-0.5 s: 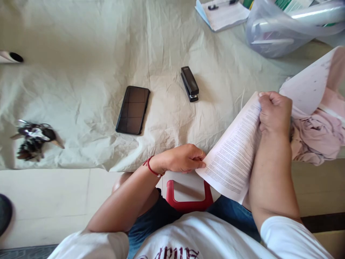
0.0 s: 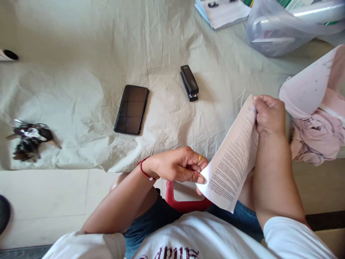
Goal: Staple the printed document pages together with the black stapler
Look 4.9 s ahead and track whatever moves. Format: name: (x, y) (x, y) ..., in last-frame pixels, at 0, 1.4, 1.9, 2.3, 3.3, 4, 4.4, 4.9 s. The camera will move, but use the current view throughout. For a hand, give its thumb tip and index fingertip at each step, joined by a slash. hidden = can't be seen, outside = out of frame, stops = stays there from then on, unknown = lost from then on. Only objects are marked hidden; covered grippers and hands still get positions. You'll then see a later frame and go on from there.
printed document pages: (234, 157) (218, 160) (217, 160) (217, 160) (212, 152) (217, 152) (214, 152) (213, 154)
left hand: (208, 188)/(200, 185) (212, 125)/(194, 131) (203, 127)/(194, 134) (197, 125)/(195, 132) (186, 118)/(188, 124) (188, 119)/(190, 124) (189, 118)/(190, 124) (191, 121)/(190, 126)
right hand: (253, 100)/(253, 105) (201, 110)/(207, 120) (214, 116)/(213, 123) (215, 116)/(215, 123) (238, 115)/(235, 117) (245, 103)/(243, 100) (196, 91)/(191, 77) (193, 97)/(190, 100)

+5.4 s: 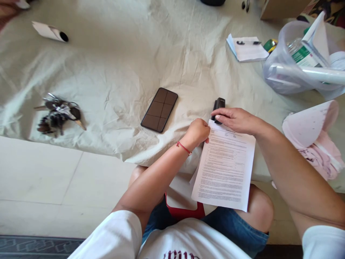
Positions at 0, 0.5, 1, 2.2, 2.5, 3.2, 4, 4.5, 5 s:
printed document pages: (225, 165) (223, 165) (222, 167) (219, 137) (223, 130) (232, 123) (230, 117) (227, 118) (215, 117)
single printed sheet: hidden hidden hidden hidden hidden hidden hidden (236, 117) (270, 99)
black stapler: (218, 109) (217, 119) hidden (225, 96) hidden hidden hidden hidden hidden
left hand: (208, 132)/(208, 135) (208, 132)/(208, 135) (207, 131)/(207, 135) (197, 105)/(196, 111) (198, 100)/(196, 106) (223, 121)/(221, 112) (220, 117)/(218, 111) (215, 110)/(212, 108) (213, 111)/(212, 108)
right hand: (216, 117)/(211, 117) (201, 99)/(200, 90) (200, 103)/(199, 97) (257, 119)/(244, 121) (242, 126)/(240, 123) (252, 124)/(249, 121) (249, 125)/(255, 126) (256, 124)/(256, 124) (280, 126)/(281, 128)

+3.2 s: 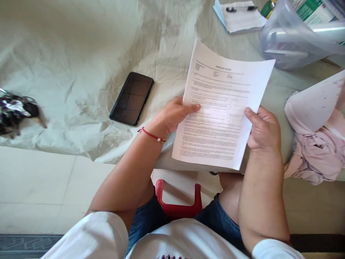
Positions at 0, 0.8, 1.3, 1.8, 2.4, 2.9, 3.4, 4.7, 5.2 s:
printed document pages: (220, 108) (217, 101) (214, 103) (199, 102) (198, 103) (197, 103) (197, 104) (192, 104) (192, 104)
single printed sheet: hidden hidden (227, 102) (267, 74) (267, 75) (265, 75) (264, 76) (256, 80) (255, 80)
left hand: (206, 106)/(206, 97) (202, 100)/(202, 96) (195, 94)/(195, 93) (193, 95)/(196, 93) (195, 96)/(197, 93) stops
right hand: (243, 108)/(241, 104) (241, 109)/(248, 110) (251, 108)/(250, 108) (280, 107)/(281, 111) (280, 107)/(281, 109) (280, 108)/(281, 109) (280, 108)/(282, 109) (275, 107)/(276, 108) (275, 108)/(275, 109)

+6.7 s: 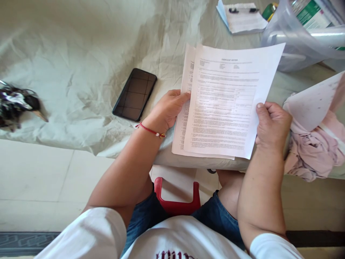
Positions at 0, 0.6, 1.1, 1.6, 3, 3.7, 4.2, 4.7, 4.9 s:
printed document pages: (184, 112) (218, 103) (217, 106) (216, 108) (219, 92) (262, 63) (262, 60) (243, 54) (223, 55)
left hand: (200, 92)/(200, 94) (194, 77)/(198, 89) (195, 77)/(197, 88) (196, 84)/(194, 90) (193, 70)/(197, 80) unknown
right hand: (257, 105)/(254, 107) (254, 106)/(251, 108) (249, 107)/(247, 110) (245, 108)/(242, 112) (230, 114)/(228, 108) (250, 118)/(262, 94) (247, 111)/(252, 97) (248, 105)/(242, 101) (253, 105)/(244, 105)

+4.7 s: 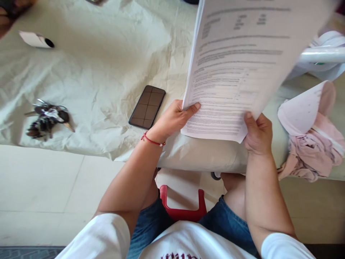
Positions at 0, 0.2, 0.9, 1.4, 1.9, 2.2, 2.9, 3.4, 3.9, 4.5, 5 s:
printed document pages: (237, 72) (221, 74) (219, 115) (220, 128) (225, 139) (226, 147) (226, 154) (229, 154) (229, 155) stops
right hand: (245, 112)/(240, 109) (249, 112)/(242, 111) (244, 117)/(245, 118) (241, 122)/(244, 123) (254, 123)/(252, 126) (254, 121)/(254, 124) (249, 121)/(251, 112) (222, 120)/(216, 115) (220, 117)/(216, 119) (216, 122)/(208, 120) (214, 120)/(208, 123)

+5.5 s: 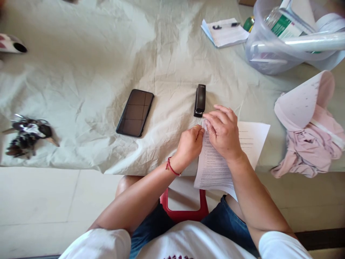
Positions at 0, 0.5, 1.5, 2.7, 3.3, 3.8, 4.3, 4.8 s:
printed document pages: (224, 159) (224, 158) (207, 155) (205, 150) (213, 153) (217, 153) (219, 152) (214, 152)
left hand: (202, 129)/(199, 138) (203, 129)/(198, 138) (182, 119)/(179, 128) (179, 116)/(179, 123) (186, 123)/(185, 130) (189, 122)/(192, 126) (193, 124)/(190, 128) (189, 126)/(189, 131)
right hand: (208, 120)/(200, 117) (210, 119)/(204, 120) (239, 117)/(241, 122) (235, 115)/(237, 120) (236, 121)/(238, 124) (241, 120)/(243, 124) (247, 119)/(245, 122) (222, 117)/(210, 100)

